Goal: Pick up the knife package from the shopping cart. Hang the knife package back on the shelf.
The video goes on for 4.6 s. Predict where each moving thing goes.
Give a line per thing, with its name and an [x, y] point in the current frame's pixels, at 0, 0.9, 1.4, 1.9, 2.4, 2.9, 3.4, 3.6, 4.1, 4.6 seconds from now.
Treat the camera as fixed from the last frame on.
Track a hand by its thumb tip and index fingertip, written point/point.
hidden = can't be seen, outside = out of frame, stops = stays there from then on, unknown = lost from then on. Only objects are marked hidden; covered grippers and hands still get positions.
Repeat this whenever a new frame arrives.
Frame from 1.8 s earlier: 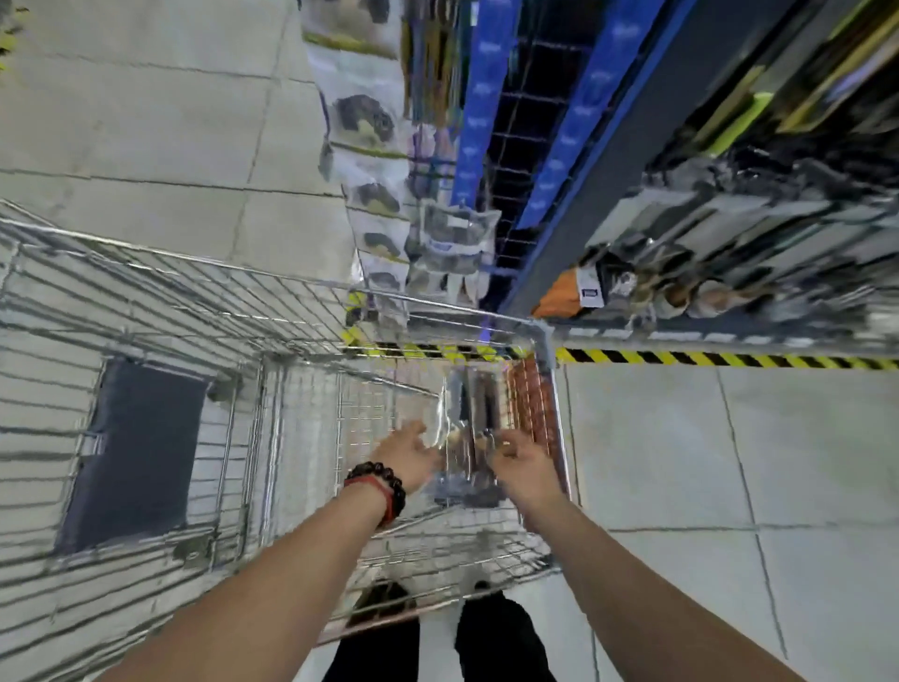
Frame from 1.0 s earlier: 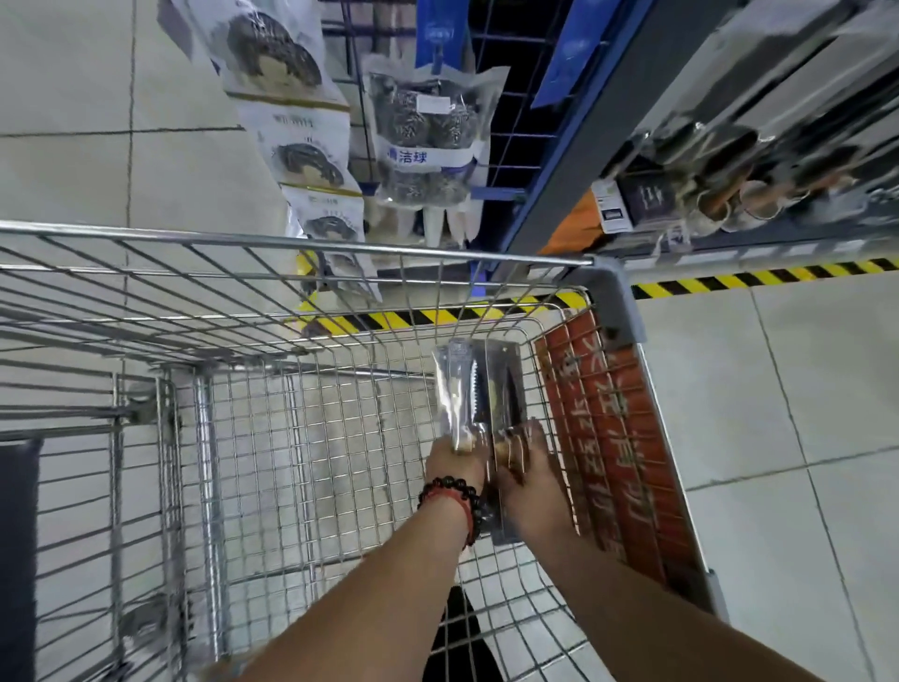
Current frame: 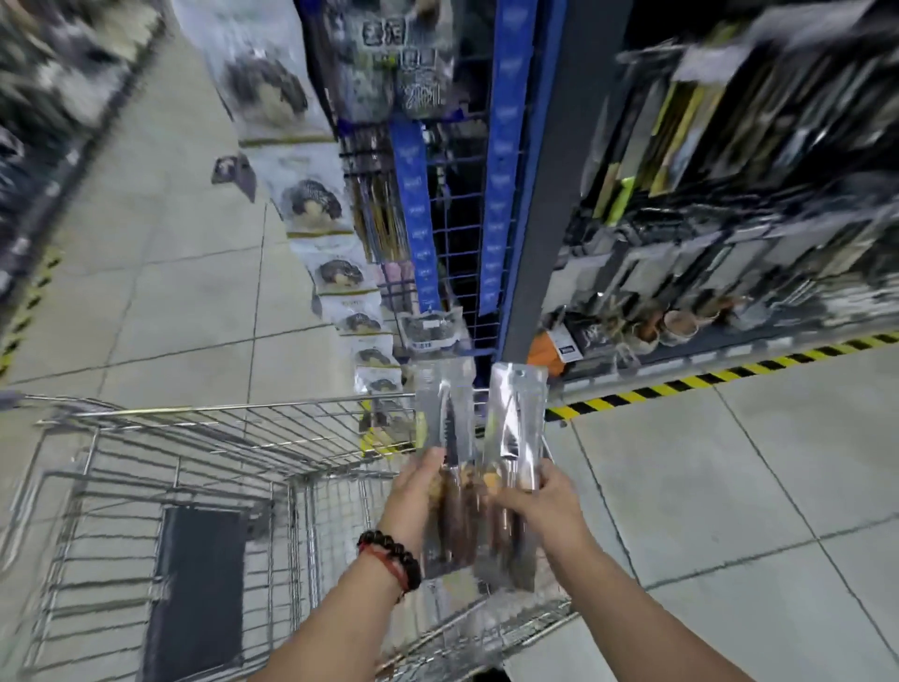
gray packaged knife with brown handle: [511, 475] hidden hidden hidden outside outside outside [879, 147] [844, 118] [831, 122]
gray packaged knife with brown handle: [448, 467] outside hidden outside outside outside outside [873, 154] [854, 133] [843, 141]

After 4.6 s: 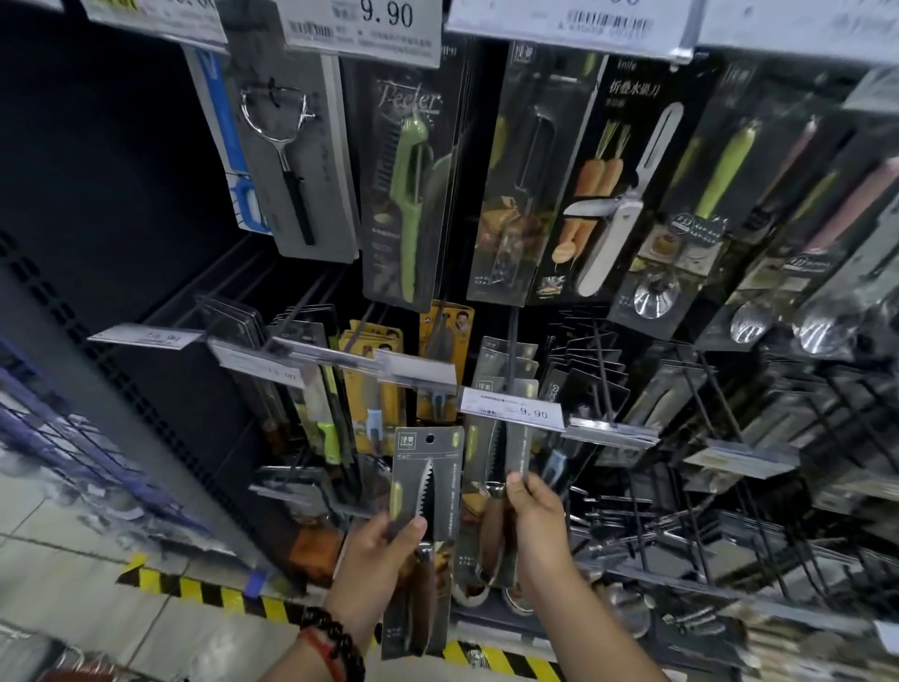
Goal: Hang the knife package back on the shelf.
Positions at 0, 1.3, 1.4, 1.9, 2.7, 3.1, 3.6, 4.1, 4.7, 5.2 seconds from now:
gray packaged knife with brown handle: [499, 485] [507, 438] hidden hidden hidden hidden hidden hidden hidden hidden
gray packaged knife with brown handle: [423, 541] [457, 535] [470, 531] [491, 487] [493, 487] [498, 481] [496, 496] [493, 498] [498, 495] [503, 497]
left hand: [423, 510]/[427, 513] [457, 514]/[467, 513] [472, 510]/[479, 508] [437, 405]/[415, 325] [434, 393]/[421, 324] stops
right hand: [508, 472]/[494, 480] [495, 484]/[477, 483] [492, 482]/[477, 473] [509, 434]/[522, 456] [510, 440]/[502, 451] [520, 423]/[511, 414] [518, 439]/[511, 455] [518, 440]/[523, 464] [518, 422]/[506, 413] [523, 431]/[516, 455]

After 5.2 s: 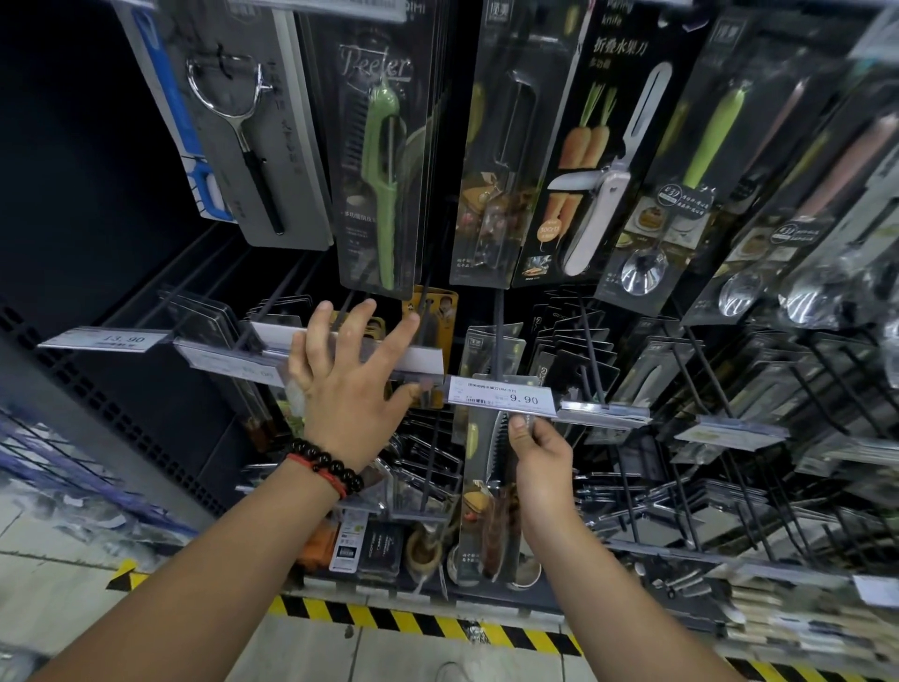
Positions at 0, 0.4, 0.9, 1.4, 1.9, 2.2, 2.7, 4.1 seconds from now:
gray packaged knife with brown handle: [496, 484] [495, 491] [489, 475] [494, 502] [490, 496] [498, 504] [509, 519] [493, 491]
right hand: [514, 416]/[507, 441] [513, 425]/[497, 431] [514, 410]/[501, 416] [513, 415]/[500, 446] [505, 408]/[497, 430] [513, 415]/[500, 416] [515, 422]/[501, 443] [512, 426]/[501, 434]

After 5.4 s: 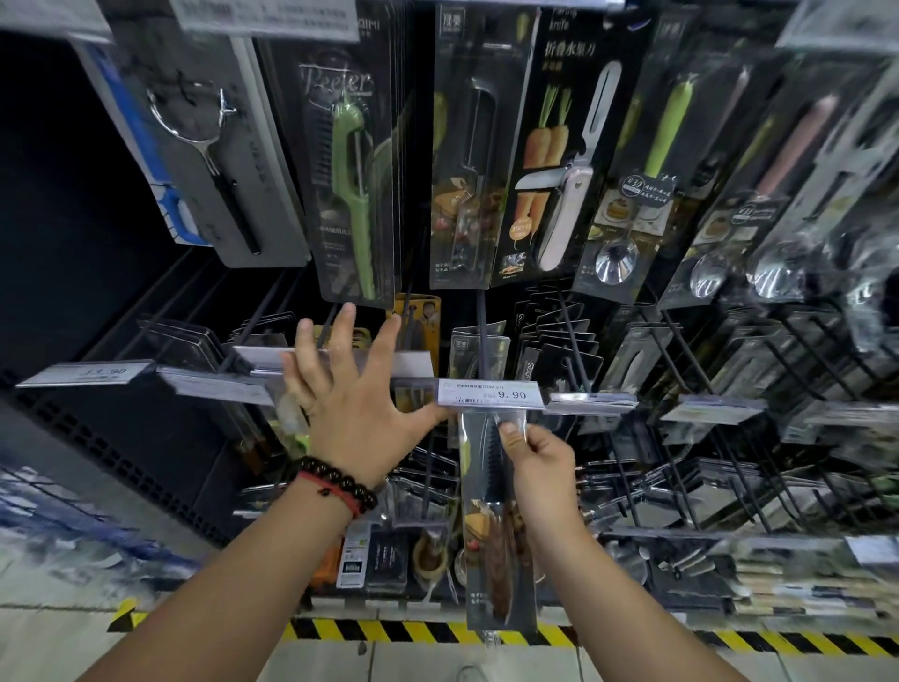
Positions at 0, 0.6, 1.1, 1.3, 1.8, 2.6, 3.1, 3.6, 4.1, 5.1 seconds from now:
gray packaged knife with brown handle: [497, 506] [496, 514] [491, 513] [492, 509] [493, 507] [477, 509] [483, 520] [485, 506] [476, 482] [498, 498]
white 9.90 price tag holder: [490, 394] [500, 391] [499, 392] [496, 390] [501, 365] [499, 369] [502, 371] [503, 376] [505, 382] [502, 372]
left hand: [457, 401]/[386, 324] [462, 391]/[407, 317] [453, 391]/[453, 375] [449, 379]/[448, 375] [438, 350]/[432, 380] [436, 354]/[428, 381] [436, 356]/[429, 382] [438, 365]/[434, 381] [439, 366]/[445, 376] [451, 360]/[447, 385]
right hand: [505, 421]/[506, 459] [506, 424]/[503, 456] [498, 425]/[489, 448] [499, 423]/[496, 454] [506, 428]/[519, 466] [492, 426]/[505, 463] [493, 442]/[492, 470] [500, 436]/[508, 468] [487, 411]/[492, 435] [501, 421]/[496, 435]

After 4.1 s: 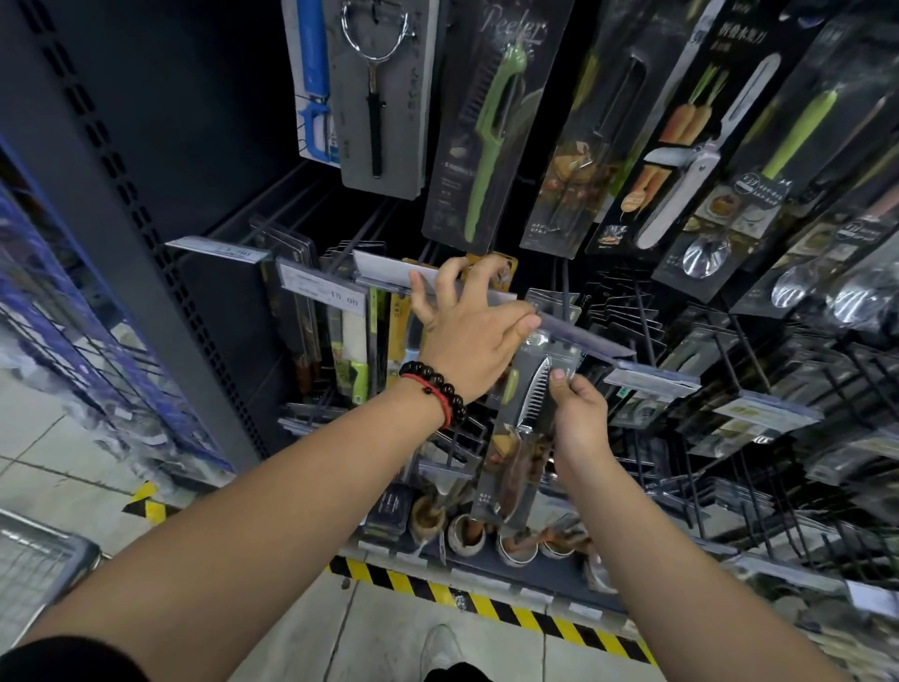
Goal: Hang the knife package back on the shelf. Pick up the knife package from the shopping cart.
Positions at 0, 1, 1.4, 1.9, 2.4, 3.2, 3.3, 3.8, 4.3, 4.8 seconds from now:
gray packaged knife with brown handle: [524, 430] [541, 449] [535, 445] [527, 425] [531, 384] stops
white 9.90 price tag holder: [583, 339] [584, 328] [586, 329] [587, 332] [563, 358] stops
left hand: [531, 308]/[528, 322] [545, 305]/[530, 329] [546, 305]/[530, 328] [543, 310]/[532, 321] [504, 346]/[525, 316] [445, 423]/[453, 386] [435, 443]/[442, 404] outside/[240, 647] outside unknown
right hand: [550, 368]/[551, 390] [559, 381]/[554, 391] [557, 379]/[548, 392] [549, 363]/[546, 369] [548, 342]/[536, 348] [550, 456]/[541, 457] [543, 471]/[534, 466] [372, 663]/[366, 641] outside outside

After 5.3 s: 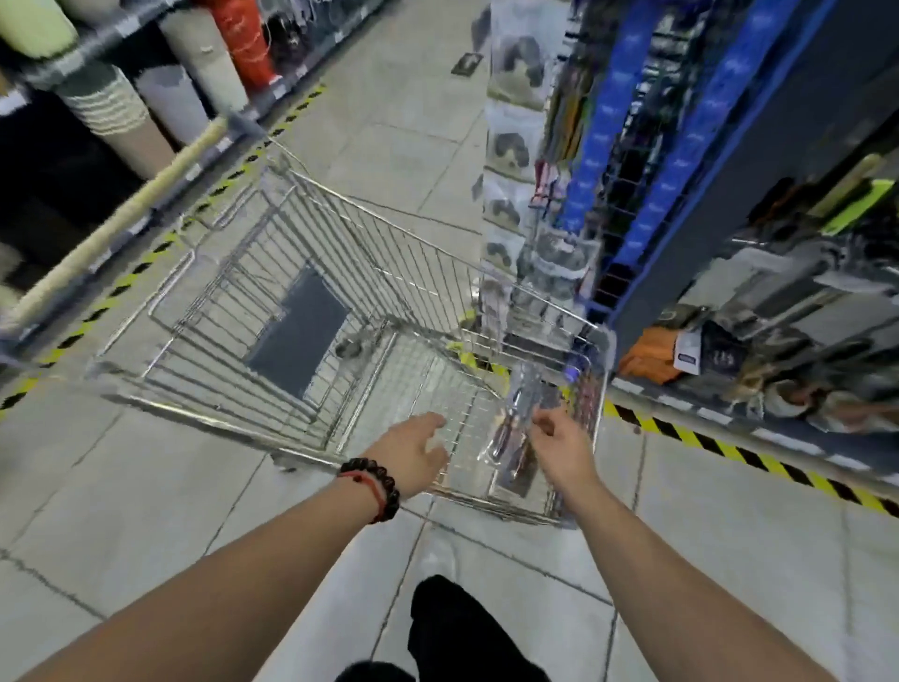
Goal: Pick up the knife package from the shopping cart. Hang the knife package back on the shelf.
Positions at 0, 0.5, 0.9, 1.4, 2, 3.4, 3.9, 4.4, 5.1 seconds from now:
gray packaged knife with brown handle: [531, 443] [531, 443] [529, 436] [525, 453] [573, 398] outside outside outside outside
gray packaged knife with brown handle: [507, 419] [507, 419] [507, 407] [491, 427] [529, 356] outside outside outside outside
left hand: [443, 443]/[446, 416] [493, 400]/[484, 388] [524, 428]/[506, 407] [499, 440]/[491, 420] [553, 361]/[538, 352] outside outside outside outside
right hand: [532, 429]/[527, 424] [525, 431]/[532, 433] [520, 423]/[531, 439] [515, 462]/[539, 452] [550, 384]/[579, 398] outside outside outside outside

